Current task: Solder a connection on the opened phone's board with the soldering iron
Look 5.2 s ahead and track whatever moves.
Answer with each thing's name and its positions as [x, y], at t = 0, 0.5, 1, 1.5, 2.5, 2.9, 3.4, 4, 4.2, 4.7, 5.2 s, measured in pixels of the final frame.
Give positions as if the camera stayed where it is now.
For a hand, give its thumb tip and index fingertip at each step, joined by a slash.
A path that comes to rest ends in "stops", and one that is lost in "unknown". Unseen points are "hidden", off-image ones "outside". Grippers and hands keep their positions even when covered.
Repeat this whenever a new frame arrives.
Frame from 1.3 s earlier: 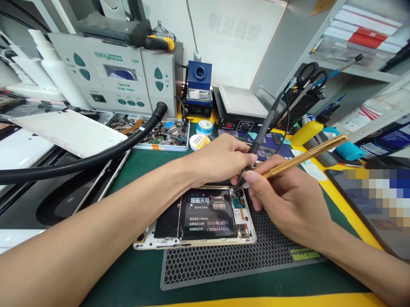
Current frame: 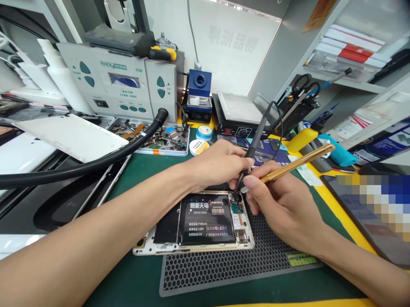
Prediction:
black soldering iron: [254, 143] [254, 140] [254, 140] [256, 136] [247, 137] [246, 137] [250, 137] stops
gold-handled craft knife: [290, 167] [291, 165] [298, 163] [299, 168] [296, 176] [291, 173] [286, 167] [280, 165] stops
left hand: [257, 164]/[249, 176] [255, 163]/[250, 172] [259, 163]/[250, 173] [264, 166]/[253, 170] [249, 160]/[251, 171] [252, 159]/[252, 169] [253, 160]/[260, 160] [251, 160]/[258, 164] [252, 161]/[255, 165] [250, 161]/[253, 166] [251, 160]/[252, 166]
right hand: [246, 178]/[256, 208] [250, 173]/[257, 186] [263, 164]/[273, 183] [270, 167]/[276, 187] [255, 181]/[257, 195] [255, 175]/[256, 191] [250, 172]/[255, 188] [245, 175]/[251, 190] [243, 177]/[251, 191] [244, 178]/[250, 189] [246, 175]/[250, 191]

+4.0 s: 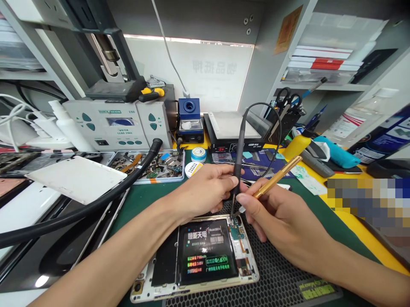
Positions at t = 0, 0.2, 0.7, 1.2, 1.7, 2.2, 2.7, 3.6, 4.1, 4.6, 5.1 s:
gold-handled craft knife: [270, 183] [271, 184] [271, 183] [270, 186] [270, 186] [272, 186] [273, 185] [274, 188] [275, 187] [281, 186] [278, 188]
left hand: [243, 180]/[251, 183] [243, 181]/[248, 184] [242, 181]/[246, 186] [242, 181]/[244, 186] [241, 181]/[245, 187] [243, 180]/[247, 185] [242, 181]/[245, 187] [246, 182]/[252, 179] [248, 181]/[250, 184] [257, 184]/[239, 175] [253, 184]/[237, 174]

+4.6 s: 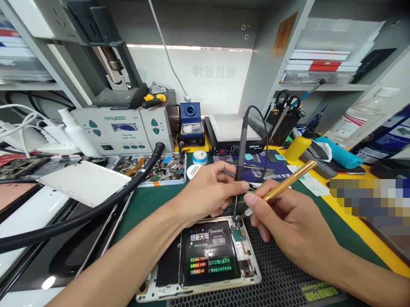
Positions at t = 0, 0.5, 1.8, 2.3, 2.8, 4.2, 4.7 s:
gold-handled craft knife: [281, 188] [277, 190] [271, 188] [273, 187] [273, 187] [274, 189] [276, 189]
right hand: [245, 195]/[253, 213] [245, 202]/[251, 221] [241, 200]/[251, 220] [241, 200]/[253, 223] [241, 198]/[254, 224] [242, 201]/[253, 226] [242, 203]/[252, 227]

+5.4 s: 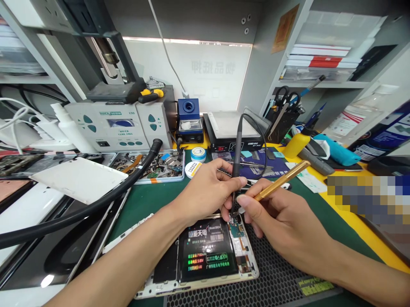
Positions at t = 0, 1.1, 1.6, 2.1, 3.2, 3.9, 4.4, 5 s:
black soldering iron: [238, 155] [236, 155] [237, 156] [234, 157] [238, 156] [259, 132] [218, 118] [227, 119]
gold-handled craft knife: [274, 186] [277, 189] [280, 184] [276, 182] [271, 184] [356, 157] hidden hidden
left hand: [248, 180]/[237, 176] [250, 177]/[237, 176] [244, 178]/[243, 189] [240, 178]/[242, 187] [242, 178]/[245, 186] [261, 170]/[247, 169] [227, 148]/[224, 146] [232, 153]/[229, 145]
right hand: [241, 201]/[249, 222] [242, 202]/[249, 220] [248, 192]/[254, 210] [244, 192]/[252, 209] [239, 197]/[249, 213] [321, 159]/[303, 180] [311, 199]/[335, 219] [255, 163]/[253, 159]

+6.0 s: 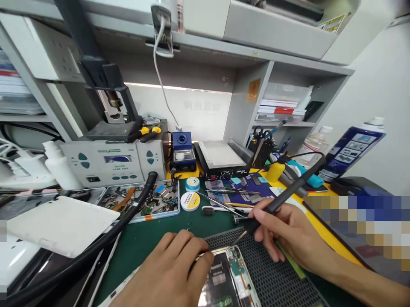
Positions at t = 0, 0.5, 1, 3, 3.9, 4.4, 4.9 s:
black soldering iron: [282, 198] [282, 199] [277, 200] hidden hidden hidden [279, 213]
opened phone with black battery: [208, 286] [211, 276] [204, 290] hidden hidden hidden hidden
left hand: [206, 295]/[215, 260] [215, 288]/[218, 256] [185, 306]/[199, 261] unknown
right hand: [255, 211]/[251, 219] [255, 210]/[256, 218] [256, 201]/[262, 212] unknown

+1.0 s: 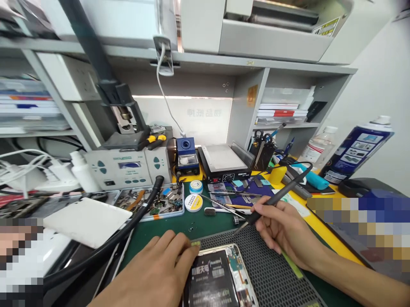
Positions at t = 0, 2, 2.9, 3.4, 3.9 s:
black soldering iron: [272, 201] hidden hidden hidden [273, 214]
opened phone with black battery: [204, 281] hidden outside hidden hidden
left hand: [187, 295]/[200, 256] outside outside unknown

